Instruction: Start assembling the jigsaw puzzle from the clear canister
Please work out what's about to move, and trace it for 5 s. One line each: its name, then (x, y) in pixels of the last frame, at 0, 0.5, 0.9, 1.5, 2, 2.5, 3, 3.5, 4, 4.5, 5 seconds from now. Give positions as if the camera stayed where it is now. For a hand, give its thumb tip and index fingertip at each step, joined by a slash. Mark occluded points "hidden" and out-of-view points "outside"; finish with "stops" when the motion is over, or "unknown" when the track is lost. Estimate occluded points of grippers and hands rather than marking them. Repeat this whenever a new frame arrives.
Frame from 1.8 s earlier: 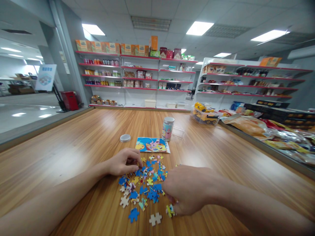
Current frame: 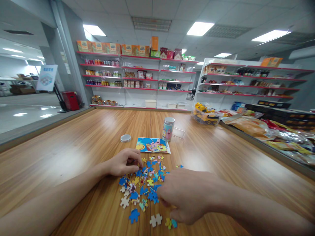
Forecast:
blue puzzle piece: (123, 181) (123, 181) (123, 181) (123, 181) (123, 181) (123, 181) (123, 181) (123, 181) (121, 183) (111, 179) (105, 183)
left hand: (140, 170)/(142, 169) (140, 171)/(142, 170) (141, 170)/(143, 169) (141, 171)/(143, 169) (140, 171)/(143, 169) (140, 171)/(143, 169) (140, 171)/(143, 169) (139, 169)/(140, 167) (120, 188)/(117, 177) (106, 183)/(104, 179) (113, 181)/(114, 174)
right hand: (176, 216)/(174, 210) (158, 225)/(162, 220) (143, 204)/(148, 203) (144, 206)/(137, 193) (138, 205)/(137, 194) (140, 207)/(136, 199) (137, 206)/(139, 204) (140, 194)/(135, 190) (139, 192)/(139, 191) (141, 190)/(139, 190) (143, 184)/(141, 184)

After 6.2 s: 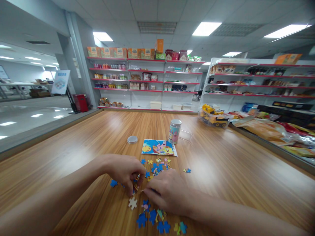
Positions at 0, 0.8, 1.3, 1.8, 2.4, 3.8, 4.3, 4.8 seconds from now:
left hand: (130, 197)/(138, 190) (133, 193)/(132, 187) (143, 178)/(141, 176) (135, 184)/(136, 180) (128, 202)/(129, 193) (135, 206)/(132, 200) (149, 165)/(148, 166) (150, 168)/(152, 171)
right hand: (148, 191)/(154, 195) (152, 189)/(148, 189) (153, 188)/(153, 191) (153, 188)/(152, 190) (141, 209)/(144, 207) (155, 172)/(161, 182) (164, 161)/(163, 163) (164, 169)/(158, 171)

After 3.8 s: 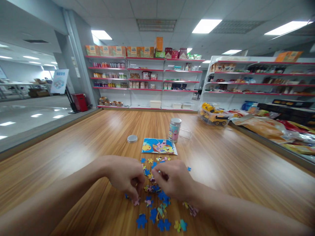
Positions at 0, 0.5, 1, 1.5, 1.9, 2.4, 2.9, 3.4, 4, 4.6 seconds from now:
pile of colorful puzzle pieces: (155, 189) (155, 189) (155, 189) (155, 189) (162, 188) (162, 191) (163, 201) (163, 204) stops
pink puzzle piece: (136, 201) (130, 215) stops
left hand: (136, 205)/(132, 199) (149, 164)/(148, 164) (150, 167)/(153, 170) (150, 164)/(152, 167) (151, 166)/(159, 163) (152, 165)/(160, 164) (149, 175)/(158, 176) (151, 163)/(151, 166) stops
right hand: (155, 170)/(162, 181) (164, 160)/(163, 162) (165, 168)/(158, 169) (165, 162)/(160, 162) (165, 156)/(160, 155) (163, 160)/(159, 160) (162, 174)/(157, 173) (158, 167)/(155, 169) (157, 208)/(151, 198) (161, 159)/(165, 169)

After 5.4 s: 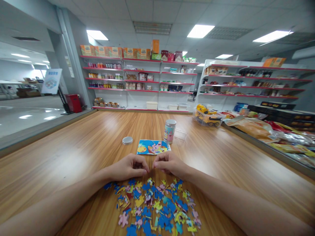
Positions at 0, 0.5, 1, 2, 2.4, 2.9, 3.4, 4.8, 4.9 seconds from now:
blue and white patterned puzzle piece: hidden hidden hidden (161, 177) (158, 173) (155, 172) (154, 170) (153, 162) (153, 162)
left hand: (148, 174)/(147, 175) (148, 175)/(148, 176) (149, 179)/(155, 177) (154, 185)/(164, 182) (152, 180)/(159, 179) (151, 173)/(154, 176) (151, 174)/(154, 177) (148, 165)/(152, 168) (146, 158)/(150, 158)
right hand: (154, 166)/(155, 168) (164, 184)/(166, 177) (170, 184)/(168, 178) (166, 180)/(165, 174) (167, 182)/(167, 178) (158, 167)/(161, 164) (158, 166)/(156, 167) (157, 163)/(153, 161) (157, 162)/(154, 160)

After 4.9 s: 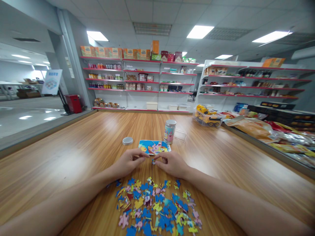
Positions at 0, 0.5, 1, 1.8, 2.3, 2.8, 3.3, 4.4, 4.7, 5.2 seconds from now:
pink and dark red puzzle piece: hidden hidden hidden hidden (146, 199) (146, 199) (145, 194) (155, 170) (155, 170) (154, 167)
left hand: (147, 158)/(150, 158) (134, 151)/(134, 131) (127, 138)/(137, 142) (143, 155)/(145, 155) (140, 160)/(145, 158) (142, 162)/(146, 164) (142, 162)/(146, 165) (143, 168)/(151, 170) (144, 171)/(155, 171) (145, 170)/(154, 170)
right hand: (157, 162)/(154, 160) (159, 159)/(155, 157) (159, 160)/(155, 159) (158, 168)/(154, 168) (148, 207)/(147, 196) (149, 208)/(146, 197) (147, 191)/(154, 194) (162, 160)/(157, 158) (159, 163)/(159, 164) (157, 169)/(156, 165)

